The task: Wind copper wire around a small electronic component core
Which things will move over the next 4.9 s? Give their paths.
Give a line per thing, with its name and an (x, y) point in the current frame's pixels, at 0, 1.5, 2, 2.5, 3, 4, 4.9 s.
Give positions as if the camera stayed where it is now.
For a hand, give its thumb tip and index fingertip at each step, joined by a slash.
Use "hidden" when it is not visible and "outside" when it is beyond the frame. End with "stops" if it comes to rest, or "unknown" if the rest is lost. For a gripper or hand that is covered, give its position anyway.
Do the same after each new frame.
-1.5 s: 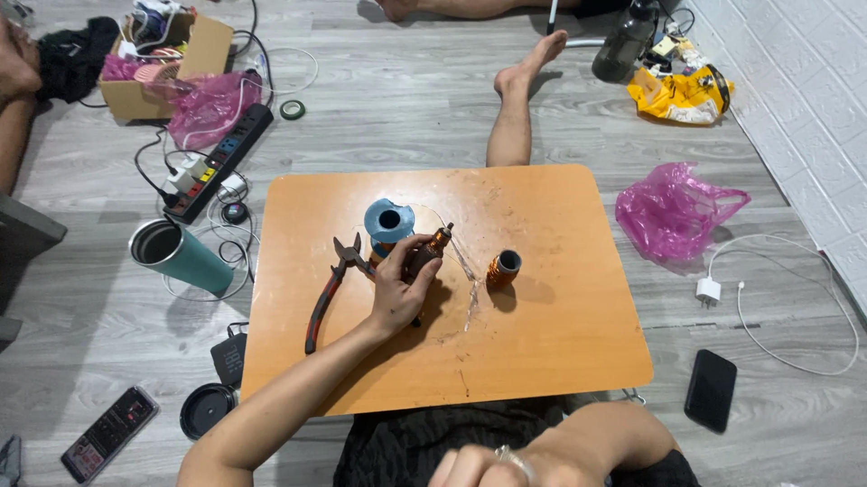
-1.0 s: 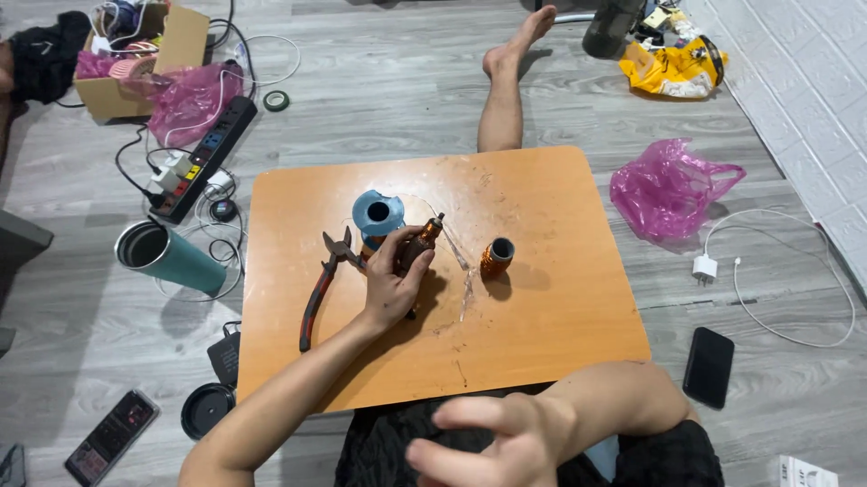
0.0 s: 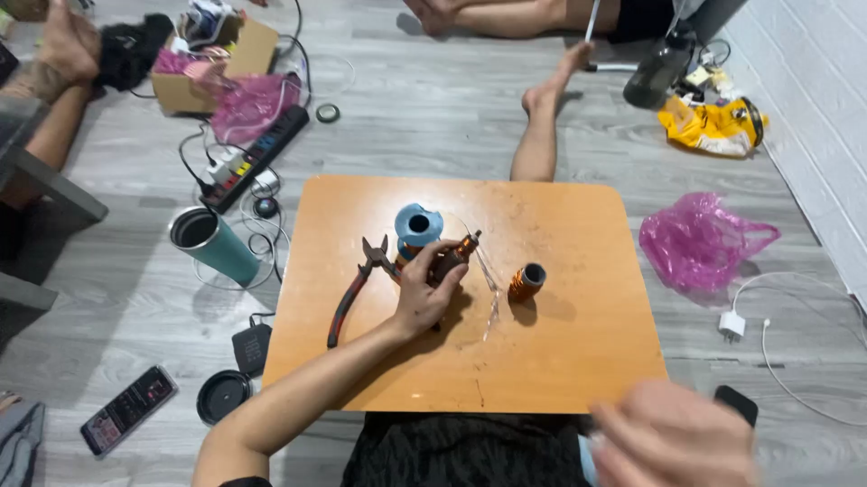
motor armature with copper windings: (452, 257) (453, 267) (455, 267) (464, 262) (459, 263) (476, 264) (473, 264)
small narrow copper wire spool: (527, 283) (527, 283) (527, 283) (527, 283) (527, 283) (527, 283) (603, 335)
left hand: (469, 266)/(462, 243) (457, 265)/(465, 251) (477, 283)/(454, 255) (471, 271)/(460, 251) (467, 269)/(464, 248) (457, 277)/(450, 250) (591, 332)/(601, 323)
right hand: (619, 413)/(606, 412) (465, 268)/(452, 245) (469, 265)/(462, 250) (474, 265)/(470, 251) (473, 265)/(466, 246) (486, 255)/(478, 240) (489, 253)/(485, 241)

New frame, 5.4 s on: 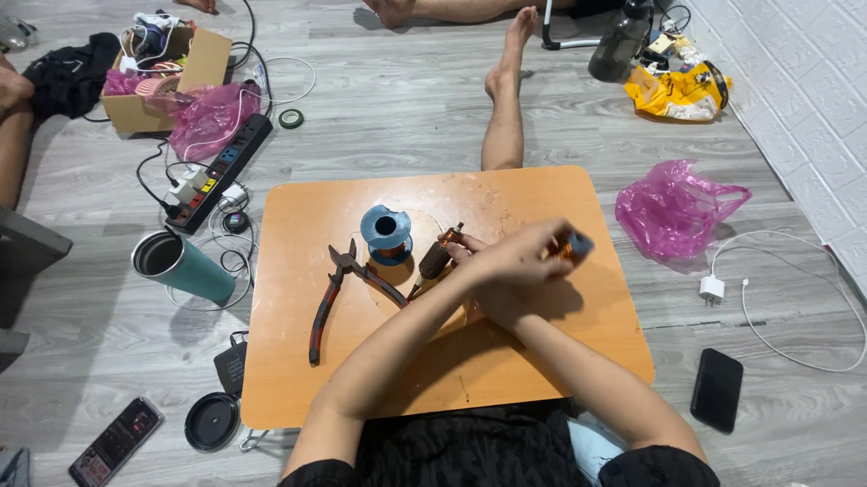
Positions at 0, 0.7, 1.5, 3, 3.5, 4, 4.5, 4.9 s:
motor armature with copper windings: (438, 258) (429, 256) (453, 251) (438, 252) (423, 253) (426, 259) (417, 259) (418, 255)
small narrow copper wire spool: (568, 248) (528, 205) (527, 161) (479, 191) stops
left hand: (566, 269)/(568, 242) (536, 216)/(521, 188) (535, 161)/(520, 140) (439, 285)/(434, 239) (431, 271)/(420, 239) (438, 278)/(429, 243) (433, 268)/(420, 244) (430, 266)/(423, 237)
right hand: (451, 248)/(451, 235) (458, 256)/(455, 247) (451, 247)/(440, 242) (435, 245)/(427, 234) (445, 243)/(437, 230) (448, 248)/(439, 235) (435, 255)/(427, 237) (434, 250)/(429, 223)

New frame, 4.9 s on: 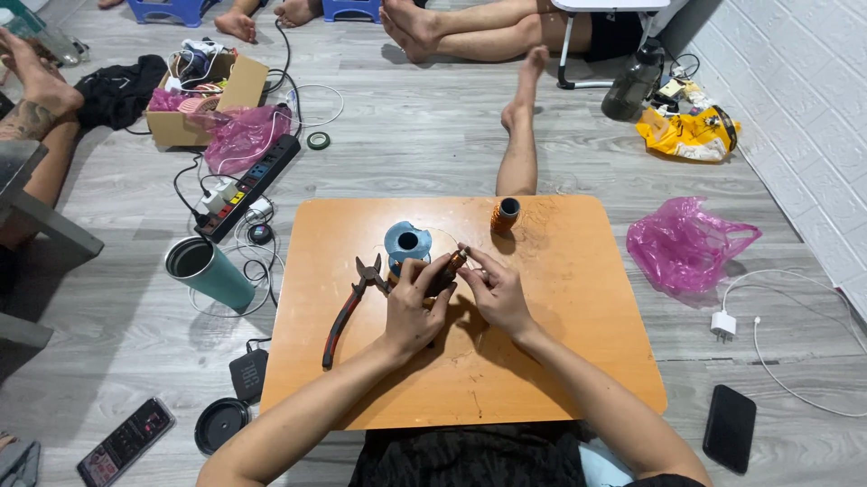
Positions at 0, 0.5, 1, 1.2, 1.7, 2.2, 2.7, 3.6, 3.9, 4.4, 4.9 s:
left hand: (455, 284)/(451, 256) (457, 285)/(455, 260) (468, 297)/(449, 265) (461, 289)/(449, 266) (445, 291)/(452, 269) (459, 291)/(448, 269) (446, 290)/(449, 269) (468, 294)/(448, 266) (452, 290)/(450, 269) (457, 288)/(448, 264) (464, 294)/(446, 262)
right hand: (460, 269)/(457, 243) (462, 275)/(454, 247) (457, 283)/(452, 262) (460, 280)/(457, 260) (457, 284)/(446, 263) (461, 282)/(456, 266) stops

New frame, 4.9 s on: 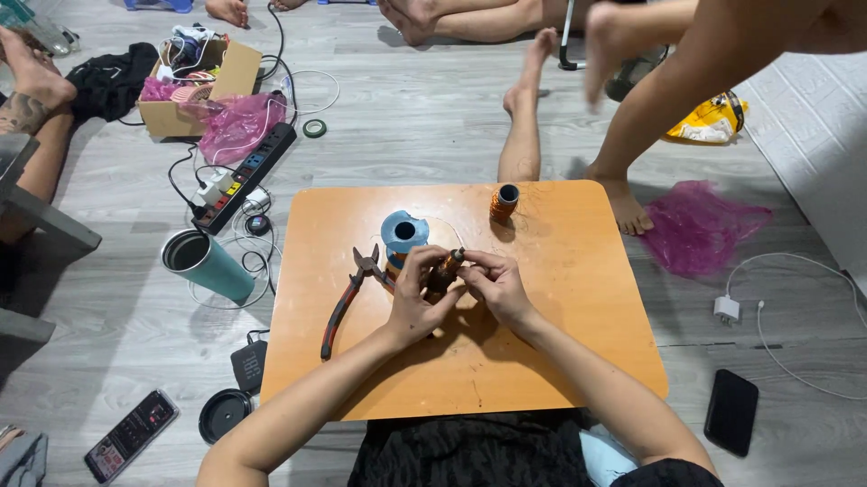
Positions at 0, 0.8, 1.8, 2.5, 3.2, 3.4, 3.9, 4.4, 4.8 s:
left hand: (465, 284)/(446, 251) (464, 286)/(439, 258) (440, 271)/(447, 252) (448, 272)/(454, 253) (452, 276)/(456, 254) (439, 269)/(457, 253) (459, 280)/(445, 256) (451, 272)/(460, 247) (462, 280)/(451, 259)

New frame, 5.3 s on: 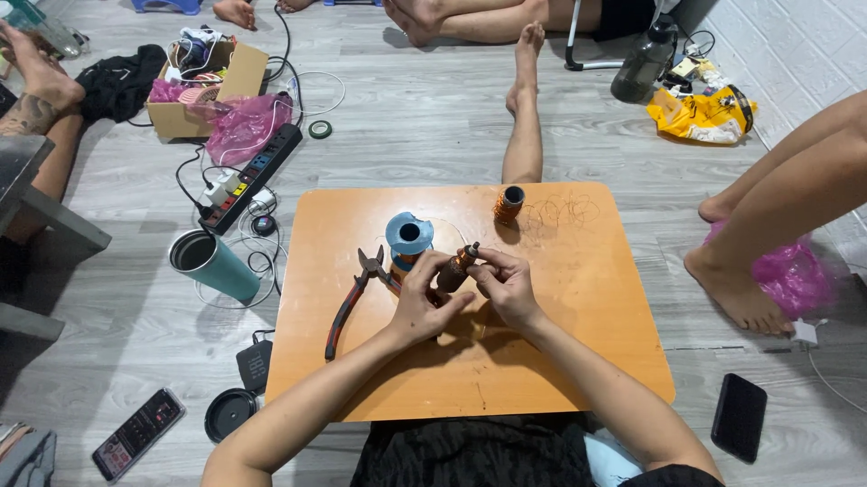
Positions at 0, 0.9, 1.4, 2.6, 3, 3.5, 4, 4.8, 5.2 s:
left hand: (466, 285)/(460, 261) (461, 279)/(455, 258) (459, 281)/(456, 255) (459, 282)/(458, 256) (431, 270)/(447, 254) (467, 281)/(454, 260) (442, 273)/(457, 255) (452, 279)/(454, 260) (446, 276)/(459, 263)

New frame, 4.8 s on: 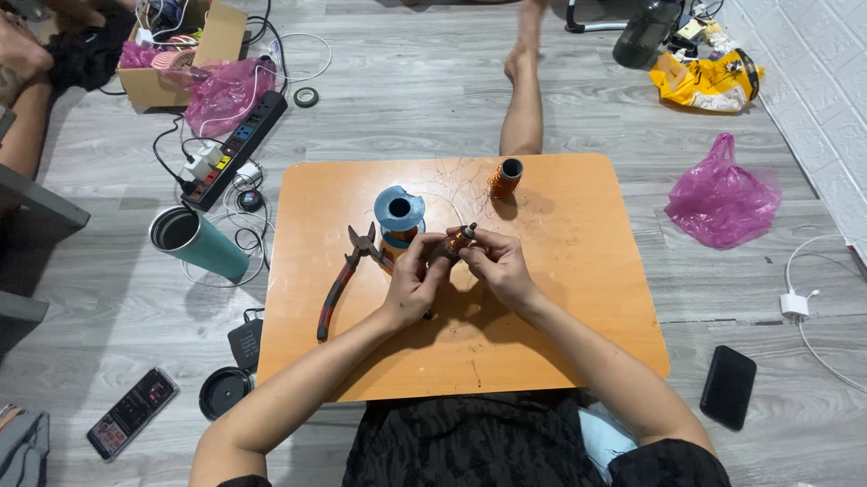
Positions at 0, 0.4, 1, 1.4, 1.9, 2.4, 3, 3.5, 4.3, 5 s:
left hand: (448, 257)/(450, 237) (442, 254)/(455, 240) (454, 263)/(451, 243) (463, 269)/(453, 238) (442, 255)/(461, 245) (453, 261)/(460, 243) (470, 267)/(456, 234) (457, 259)/(458, 234) (466, 268)/(459, 226) (443, 257)/(451, 234)

